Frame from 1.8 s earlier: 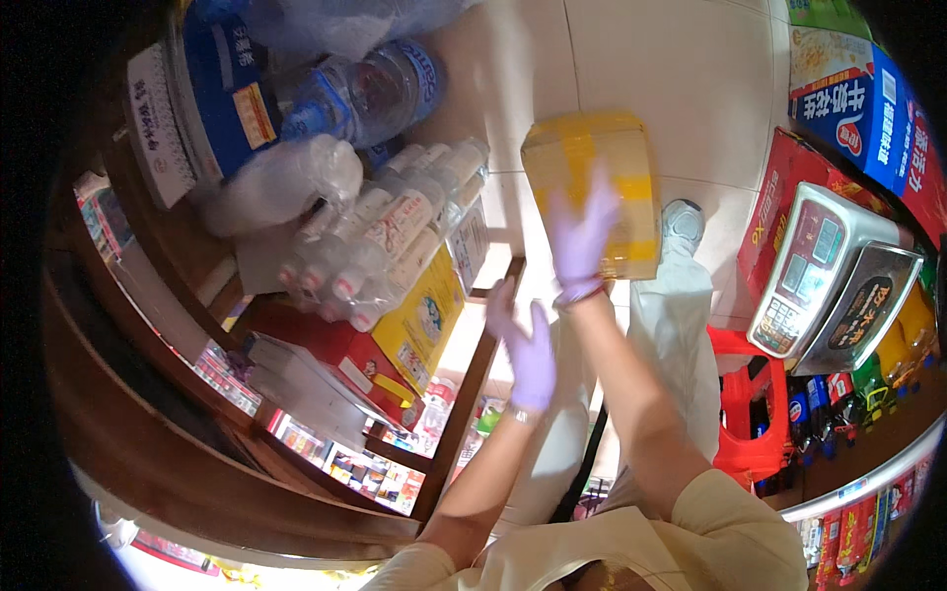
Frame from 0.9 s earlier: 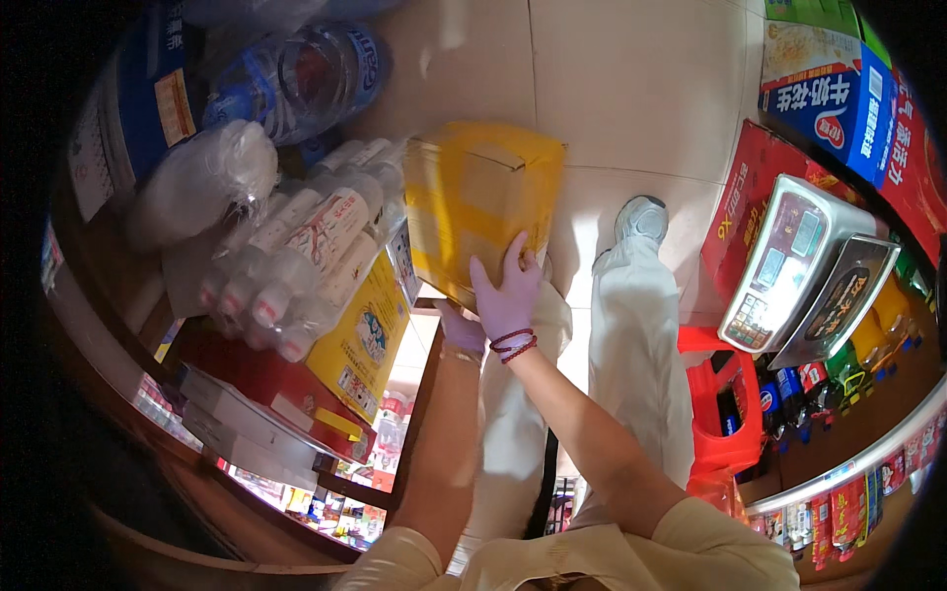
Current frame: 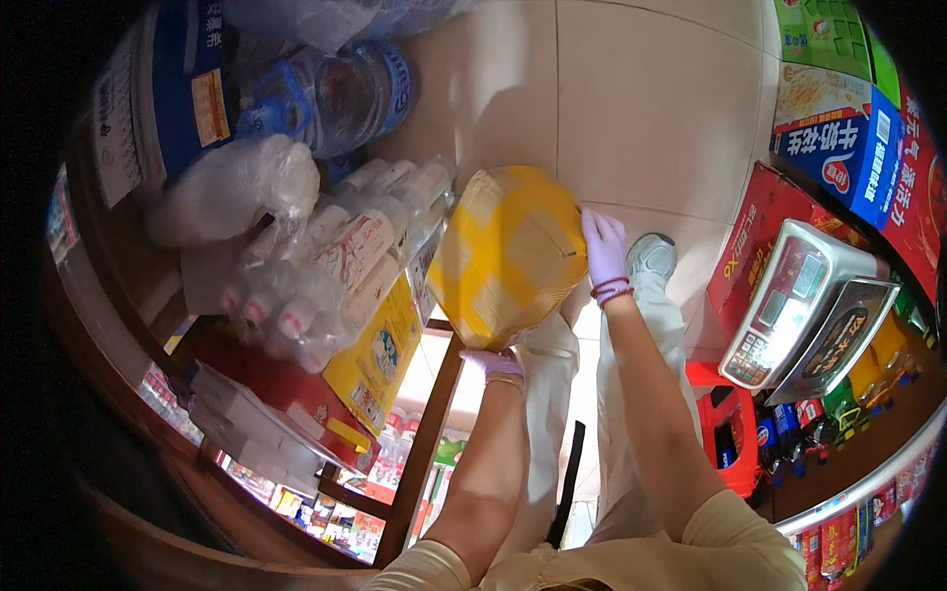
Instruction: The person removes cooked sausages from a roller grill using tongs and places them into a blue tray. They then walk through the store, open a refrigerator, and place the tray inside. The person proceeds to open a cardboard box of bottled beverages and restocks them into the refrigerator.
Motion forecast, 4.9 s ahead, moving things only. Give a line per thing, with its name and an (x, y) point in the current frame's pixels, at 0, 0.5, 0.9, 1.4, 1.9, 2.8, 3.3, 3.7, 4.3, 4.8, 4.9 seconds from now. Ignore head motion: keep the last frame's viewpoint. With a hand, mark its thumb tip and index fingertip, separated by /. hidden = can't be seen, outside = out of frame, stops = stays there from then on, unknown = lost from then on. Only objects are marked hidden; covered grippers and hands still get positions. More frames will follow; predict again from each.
cardboard box with yellow tape: (506, 254) (476, 247) (470, 247) (478, 254) (478, 254) (478, 254) (474, 253) (548, 259) (744, 431) (859, 422) (861, 409)
left hand: (459, 348)/(479, 328) (439, 310)/(450, 314) (458, 324)/(470, 323) (543, 397)/(553, 392) (489, 373)/(496, 359) (445, 347)/(467, 353) (450, 304)/(471, 288) (444, 298)/(473, 280) (643, 433)/(617, 373) (911, 401)/(902, 352) (914, 383)/(901, 339)
right hand: (579, 218)/(585, 206) (499, 206)/(520, 184) (481, 227)/(495, 194) (644, 323)/(632, 319) (626, 311)/(610, 306) (604, 290)/(613, 271) (464, 233)/(488, 186) (591, 249)/(622, 225) (781, 466)/(771, 447) (812, 471)/(801, 457) (814, 462)/(804, 448)

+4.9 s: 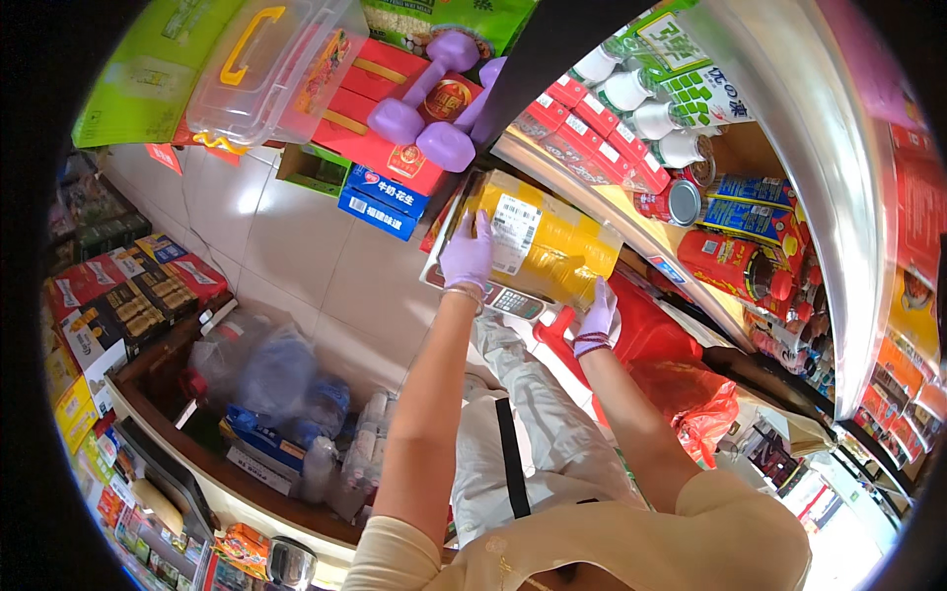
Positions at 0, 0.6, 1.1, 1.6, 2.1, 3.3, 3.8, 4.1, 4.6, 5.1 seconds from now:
cardboard box with yellow tape: (540, 242) (520, 239) (520, 239) (520, 239) (520, 239) (520, 239) (520, 239) (520, 239) (520, 239) (525, 249)
left hand: (482, 215)/(467, 217) (411, 405)/(430, 398) (419, 302)/(419, 296) (428, 289)/(432, 282) (435, 403)/(444, 400) (466, 495)/(468, 478) (532, 578)/(516, 568) (537, 577)/(518, 568) (504, 549)/(442, 538) (512, 244)/(464, 218)
right hand: (602, 282)/(600, 280) (596, 295)/(580, 295) (567, 268)/(553, 262) (551, 282)/(534, 280) (551, 270)/(535, 269) (582, 391)/(568, 392) (581, 375)/(578, 373) (573, 387)/(573, 384) (612, 346)/(586, 342) (613, 273)/(578, 280)

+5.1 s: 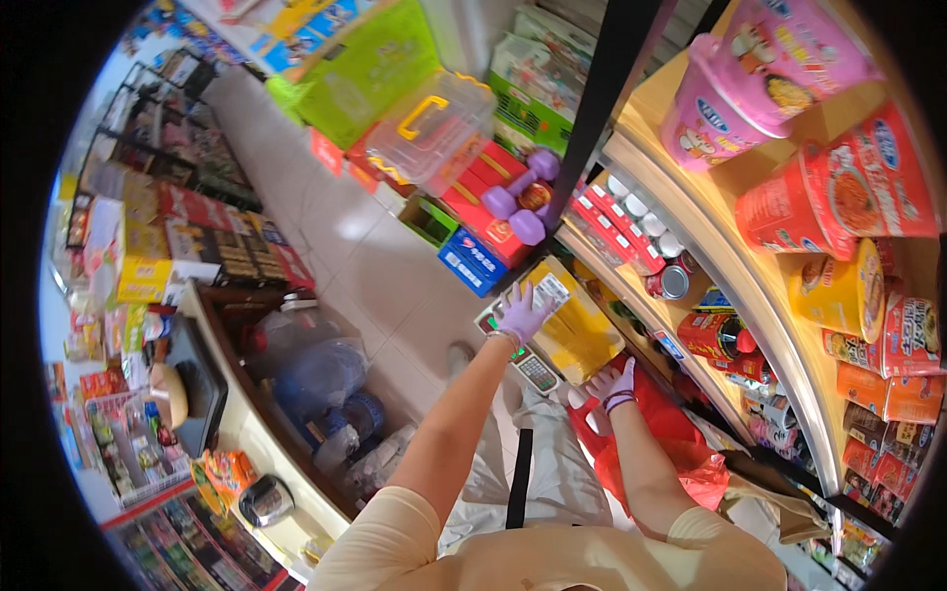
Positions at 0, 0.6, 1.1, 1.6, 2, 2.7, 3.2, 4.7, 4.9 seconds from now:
cardboard box with yellow tape: (565, 321) (576, 334) (516, 356) (419, 112) (431, 85) (413, 90) (413, 90) hidden hidden
left hand: (553, 305)/(526, 283) (553, 290)/(535, 277) (436, 325)/(430, 319) (336, 166)/(348, 174) (363, 90)/(355, 109) (355, 528)/(353, 516) outside outside outside
right hand: (633, 358)/(606, 364) (630, 354)/(607, 350) (589, 355)/(576, 354) (452, 7)/(489, 25) (475, 8)/(503, 3) (522, 347)/(515, 329) (512, 364)/(517, 356) outside outside

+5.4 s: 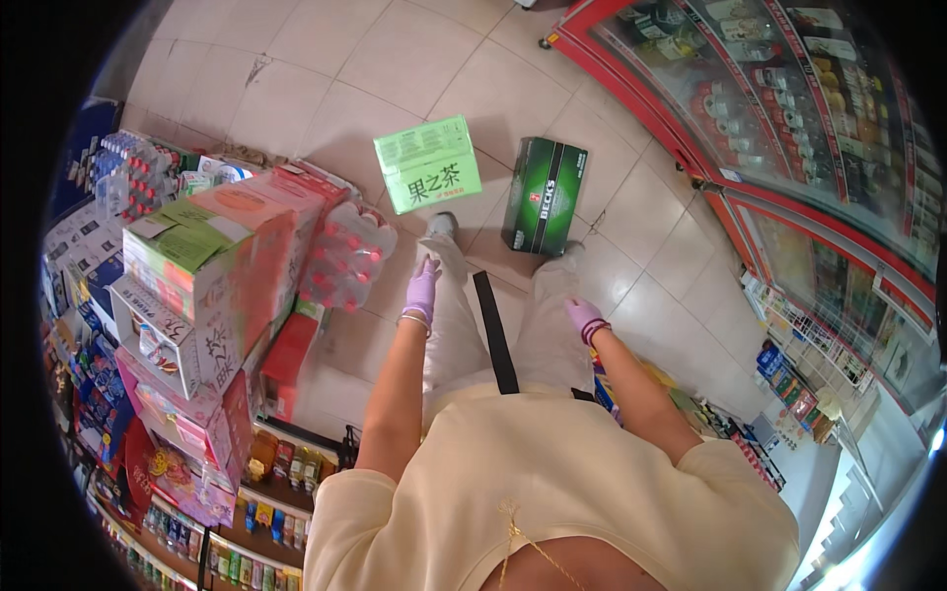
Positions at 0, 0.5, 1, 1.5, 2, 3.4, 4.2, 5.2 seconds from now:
dark green Beck's beer carton: (543, 197) (543, 197) (543, 197) (549, 192) (566, 155) (543, 193) (549, 250) (542, 198)
left hand: (430, 259)/(429, 254) (504, 293)/(485, 292) (502, 252)/(496, 261) (503, 243)/(502, 245) (551, 177)/(548, 174) (516, 139)/(499, 148) (534, 245)/(517, 237) (522, 163)/(517, 164)
right hand: (565, 297)/(566, 299) (625, 252)/(620, 256) (578, 244)/(566, 260) (561, 246)/(555, 244) (625, 165)/(617, 196) (588, 152)/(580, 168) (592, 249)/(594, 240) (574, 172)/(568, 171)

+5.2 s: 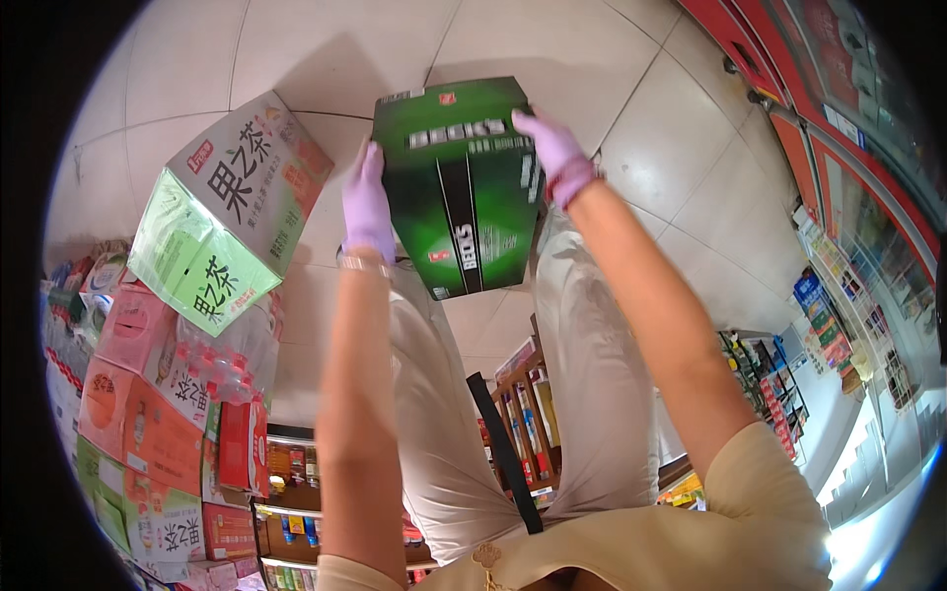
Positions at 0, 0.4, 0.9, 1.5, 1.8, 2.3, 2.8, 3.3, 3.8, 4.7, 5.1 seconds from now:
dark green Beck's beer carton: (459, 185) (448, 179) (456, 168) (417, 36) (422, 1) (248, 61) hidden outside (168, 26) stops
clear plastic wrap: hidden hidden hidden hidden hidden hidden hidden hidden hidden (245, 233) (262, 245)
left hand: (373, 149)/(377, 140) (380, 238)/(391, 240) (419, 293)/(423, 290) (292, 10)/(270, 47) outside/(273, 7) (202, 181)/(235, 140) unknown
right hand: (516, 119)/(508, 113) (542, 173)/(525, 179) (548, 258)/(532, 263) outside/(570, 6) outside (209, 11)/outside unknown

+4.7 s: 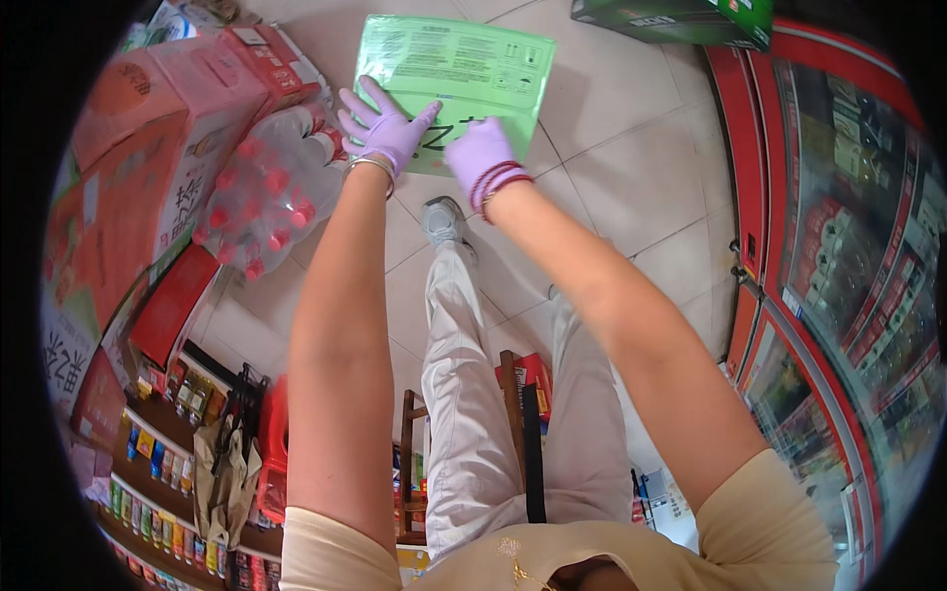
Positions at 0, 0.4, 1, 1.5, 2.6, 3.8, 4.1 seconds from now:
clear plastic wrap: (473, 126) (470, 146) (549, 156) (521, 143) (559, 8) (446, 266) (554, 289)
right hand: (460, 161)/(462, 156) (439, 167)/(444, 162) (583, 145)/(606, 139) (466, 169)/(506, 173) outside (540, 268)/(520, 289) (555, 201)/(513, 212)

